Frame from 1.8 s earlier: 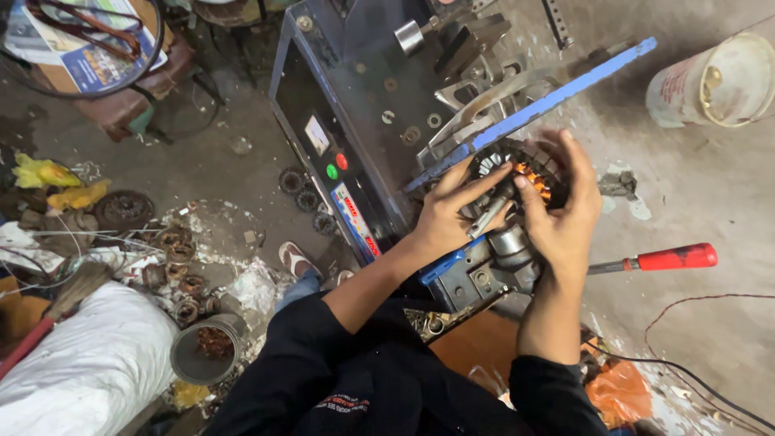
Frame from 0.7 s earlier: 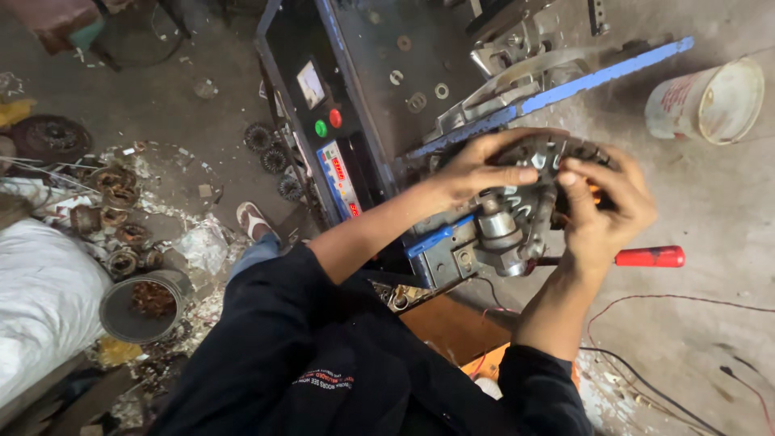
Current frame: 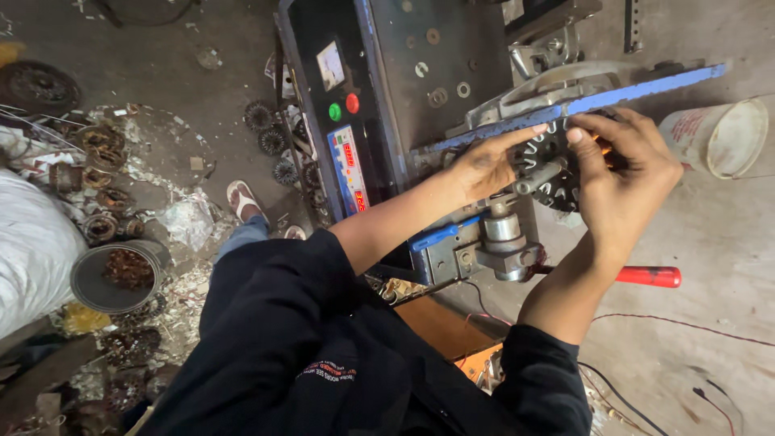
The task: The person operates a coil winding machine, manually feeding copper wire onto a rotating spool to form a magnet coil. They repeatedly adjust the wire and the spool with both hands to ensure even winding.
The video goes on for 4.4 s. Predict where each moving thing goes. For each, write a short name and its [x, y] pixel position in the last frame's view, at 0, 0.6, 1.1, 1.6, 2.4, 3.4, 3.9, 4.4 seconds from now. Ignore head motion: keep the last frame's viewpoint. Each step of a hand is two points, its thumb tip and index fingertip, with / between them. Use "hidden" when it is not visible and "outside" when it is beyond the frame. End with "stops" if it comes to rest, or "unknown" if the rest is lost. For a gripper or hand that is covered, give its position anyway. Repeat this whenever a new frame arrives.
left hand: [528, 132]/[555, 129] [522, 131]/[549, 124] [535, 132]/[557, 123] [516, 171]/[525, 159] [347, 154]/[336, 133] [547, 132]/[562, 117] [516, 128]/[541, 112] [496, 146]/[538, 115]
right hand: [573, 138]/[585, 121] [574, 128]/[592, 118] [572, 130]/[591, 116] [578, 131]/[594, 117] [580, 137]/[594, 120] [573, 125]/[590, 111] stops

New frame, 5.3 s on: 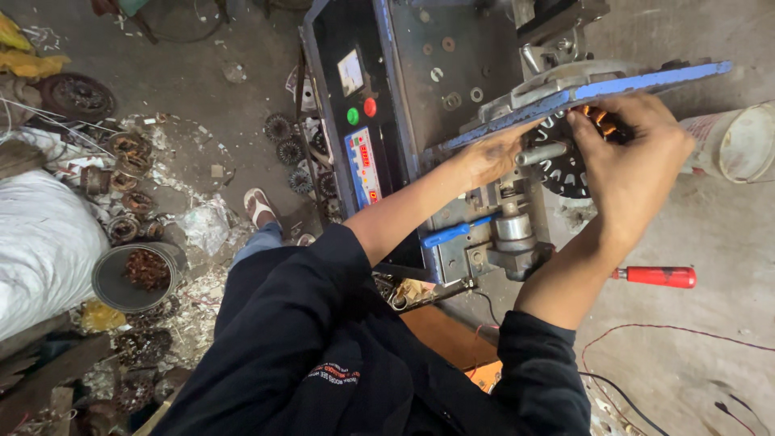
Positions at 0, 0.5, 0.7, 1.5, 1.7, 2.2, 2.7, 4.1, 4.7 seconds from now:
round slotted stator with copper coils and steel shaft: [574, 148] [572, 146] [572, 147] [581, 145] [584, 145] [584, 147] [573, 153] [546, 163] [553, 174]
left hand: [501, 143]/[550, 109] [500, 142]/[555, 107] [513, 139]/[562, 107] [519, 145]/[575, 109] [525, 141]/[576, 112] [535, 137]/[571, 121] [531, 137]/[551, 133] [500, 140]/[522, 130] [502, 140]/[526, 138]
right hand: [580, 119]/[598, 98] [579, 119]/[597, 100] [581, 120]/[597, 98] [596, 122]/[614, 99] [596, 121]/[616, 99] [601, 130]/[624, 110] [581, 133]/[591, 109] [571, 122]/[585, 94] [569, 128]/[584, 102]

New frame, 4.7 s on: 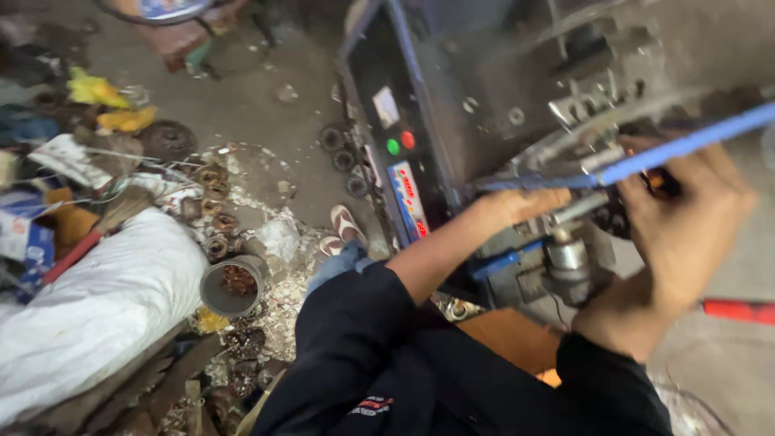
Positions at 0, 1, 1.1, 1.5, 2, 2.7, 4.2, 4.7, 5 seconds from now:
round slotted stator with copper coils and steel shaft: [612, 196] [638, 170] [636, 174] [635, 175] [616, 202] [602, 199] [616, 190] [609, 193] [609, 192]
left hand: [555, 149]/[582, 146] [574, 157]/[610, 137] [575, 159]/[609, 138] [580, 159]/[609, 142] [562, 194]/[579, 193] [546, 177]/[580, 161] [555, 172]/[563, 153] [551, 169]/[573, 155] [553, 190]/[577, 177]
right hand: [619, 169]/[634, 145] [643, 153]/[658, 140] [641, 153]/[654, 141] [640, 154]/[649, 143] [621, 177]/[637, 155] [613, 169]/[629, 142] [621, 166]/[635, 137] [616, 169]/[626, 141] [614, 163]/[626, 137]

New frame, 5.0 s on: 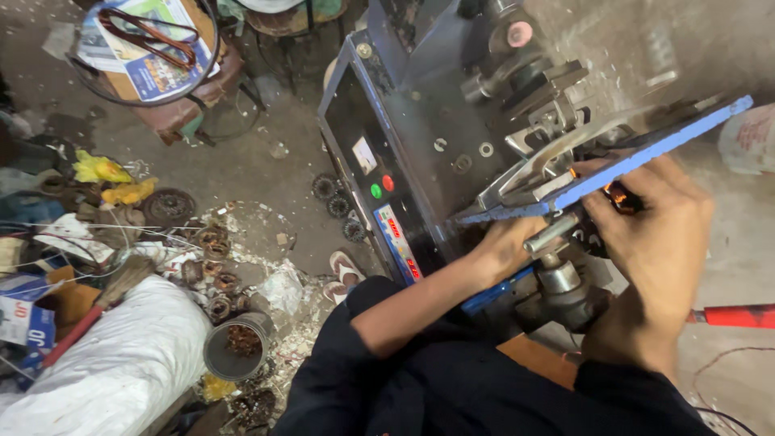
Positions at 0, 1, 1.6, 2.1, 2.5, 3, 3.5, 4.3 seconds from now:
round slotted stator with copper coils and steel shaft: [586, 213] [589, 200] [590, 196] [589, 214] [593, 208] [591, 218] [579, 230] [594, 227]
perforated metal winding arm: hidden [524, 46] [469, 70] [458, 95] stops
left hand: [533, 217]/[558, 201] [479, 18]/[490, 10] [493, 99]/[464, 37] [480, 229]/[484, 218] [579, 212]/[535, 155] [591, 234]/[565, 183] [562, 252]/[559, 206] [563, 248]/[548, 193]
right hand: [581, 186]/[586, 160] [587, 174]/[603, 150] [584, 169]/[600, 146] [588, 188]/[598, 156] [589, 181]/[599, 156] [595, 195]/[611, 171] [585, 225]/[635, 222] [598, 213]/[612, 202]

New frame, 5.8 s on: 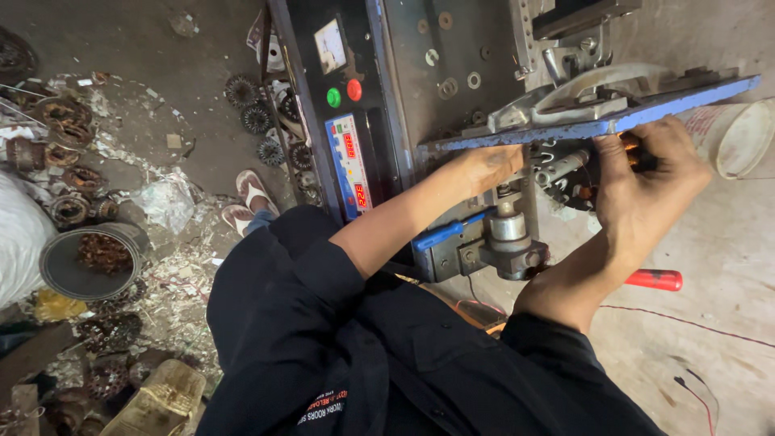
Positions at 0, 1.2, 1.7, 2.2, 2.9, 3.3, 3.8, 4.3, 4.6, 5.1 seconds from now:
round slotted stator with copper coils and steel shaft: [589, 160] [583, 162] [582, 161] [577, 161] [570, 162] [571, 163] [568, 163] [569, 150] [567, 140] [570, 134]
left hand: [527, 138]/[543, 123] [329, 114]/[328, 101] [477, 175]/[493, 158] [523, 134]/[539, 122] [508, 148]/[523, 132] [512, 141]/[526, 124] [500, 150]/[530, 120] [519, 138]/[543, 118] [537, 116]/[551, 104] [500, 137]/[545, 102]
right hand: [600, 133]/[618, 126] [596, 138]/[613, 127] [594, 135]/[612, 128] [590, 134]/[610, 127] [593, 137]/[608, 121] [588, 135]/[613, 112] [584, 127]/[610, 98] [576, 140]/[598, 121] [575, 124]/[591, 111] [572, 118]/[587, 113]

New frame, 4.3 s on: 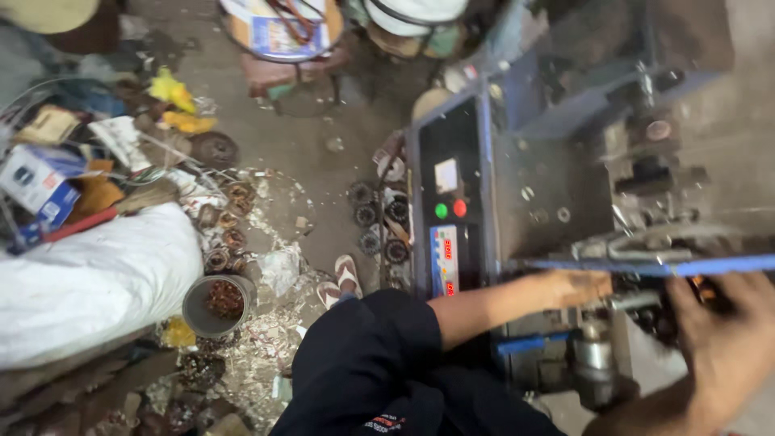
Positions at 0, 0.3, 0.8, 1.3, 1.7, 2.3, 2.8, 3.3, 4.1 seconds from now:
round slotted stator with copper coils and steel shaft: [668, 298] [667, 288] [670, 282] [669, 285] [653, 307] [645, 309] [659, 302] stops
left hand: [613, 277]/[641, 262] [632, 260]/[650, 251] [592, 273]/[642, 249] [600, 268]/[647, 249] [591, 283]/[619, 271] [587, 282]/[614, 265] [586, 281]/[621, 257] [571, 285]/[623, 260] [589, 277]/[619, 261]
right hand: [674, 290]/[697, 276] [674, 274]/[691, 265] [673, 268]/[689, 265] [678, 267]/[696, 256] [669, 287]/[683, 269] [668, 286]/[681, 265] [669, 281]/[694, 261] [666, 286]/[683, 266] [669, 281]/[691, 260]

